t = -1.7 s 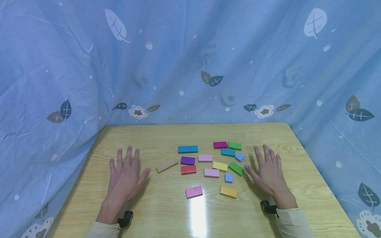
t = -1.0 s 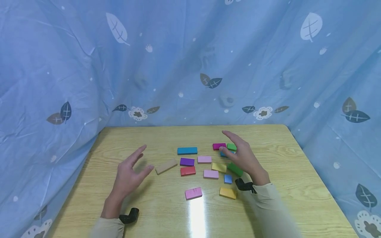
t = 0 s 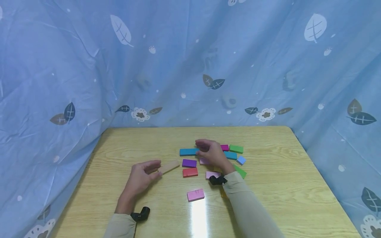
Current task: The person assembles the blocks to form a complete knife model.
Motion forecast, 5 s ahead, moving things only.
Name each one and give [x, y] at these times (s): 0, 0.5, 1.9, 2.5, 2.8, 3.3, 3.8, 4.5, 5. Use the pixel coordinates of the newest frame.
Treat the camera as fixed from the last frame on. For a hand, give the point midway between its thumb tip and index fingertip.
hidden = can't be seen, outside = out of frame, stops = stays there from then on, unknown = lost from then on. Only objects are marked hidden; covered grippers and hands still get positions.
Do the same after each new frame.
long natural wood block: [169, 167] [169, 167] [147, 160] [161, 168] stops
long teal-blue block: [189, 152] [190, 152] [174, 168] [186, 167] [183, 168] [180, 169] stops
light pink block: [205, 161] hidden [214, 161] [223, 158] stops
left hand: [161, 169] [164, 171] [141, 163] [155, 169] stops
right hand: [196, 148] [196, 151] [181, 167] [192, 166] [190, 167] [187, 169] [186, 169] [204, 170] [214, 173]

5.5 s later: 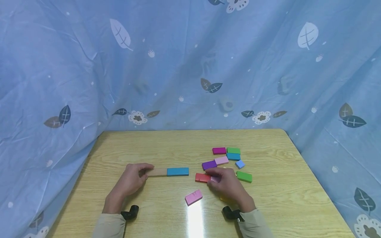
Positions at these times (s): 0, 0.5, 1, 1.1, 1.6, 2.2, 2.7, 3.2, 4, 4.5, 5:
red block: [203, 178] [199, 173] stops
purple block: [209, 165] [209, 165] [209, 165] [209, 165] [209, 165] [209, 165] [209, 165] [209, 165] [208, 161] [215, 160] [212, 168]
right hand: [208, 178] [203, 173] [201, 172] [200, 172] [200, 172] [201, 171] [215, 167] [216, 163] [213, 161] [220, 161] [218, 167]

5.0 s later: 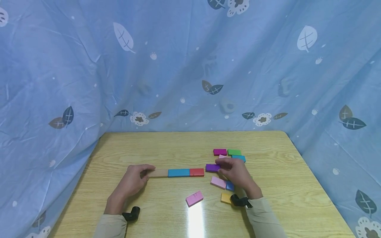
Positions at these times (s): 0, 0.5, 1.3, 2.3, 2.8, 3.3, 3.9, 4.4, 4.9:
pale yellow block: [230, 175] [230, 175] [230, 175] [230, 175] [231, 176] [231, 177] [232, 168] [226, 170] [225, 171]
right hand: [218, 168] [217, 173] [214, 173] [228, 173] [237, 176] [237, 178] [237, 168] [231, 169] [230, 172]

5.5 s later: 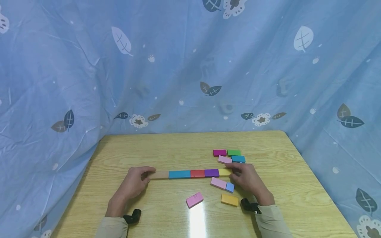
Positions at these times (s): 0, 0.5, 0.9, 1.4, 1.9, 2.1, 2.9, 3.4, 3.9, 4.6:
green block: hidden hidden hidden [252, 181] [252, 181] [253, 181] [246, 175] [215, 178] [201, 182] [202, 184]
right hand: [229, 173] [231, 173] [232, 172] [246, 163] [256, 174] [259, 181] [253, 176] [222, 179] [207, 182] [207, 185]

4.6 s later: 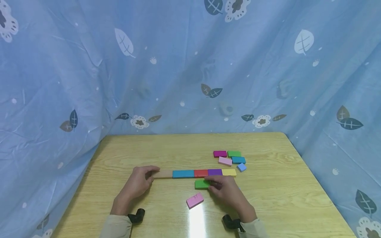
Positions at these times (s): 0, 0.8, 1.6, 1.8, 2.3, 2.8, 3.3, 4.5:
bright pink block: [195, 200] [195, 200] [195, 200] [195, 200] [195, 200] [195, 200] [195, 201] [188, 181]
right hand: [208, 186] [205, 184] [205, 183] [205, 183] [208, 183] [202, 194] [199, 200] [191, 183]

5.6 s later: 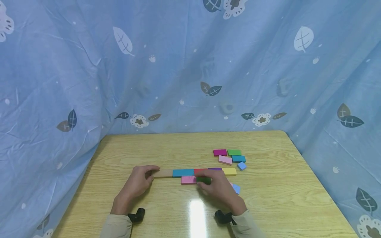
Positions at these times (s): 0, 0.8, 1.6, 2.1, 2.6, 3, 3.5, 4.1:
light pink block: [226, 183] [226, 183] [225, 183] [223, 180] [207, 183] [196, 188] [190, 191] [190, 193]
right hand: [198, 182] [234, 184] [228, 185] [227, 181] [212, 185] [200, 189] [193, 193] [193, 195]

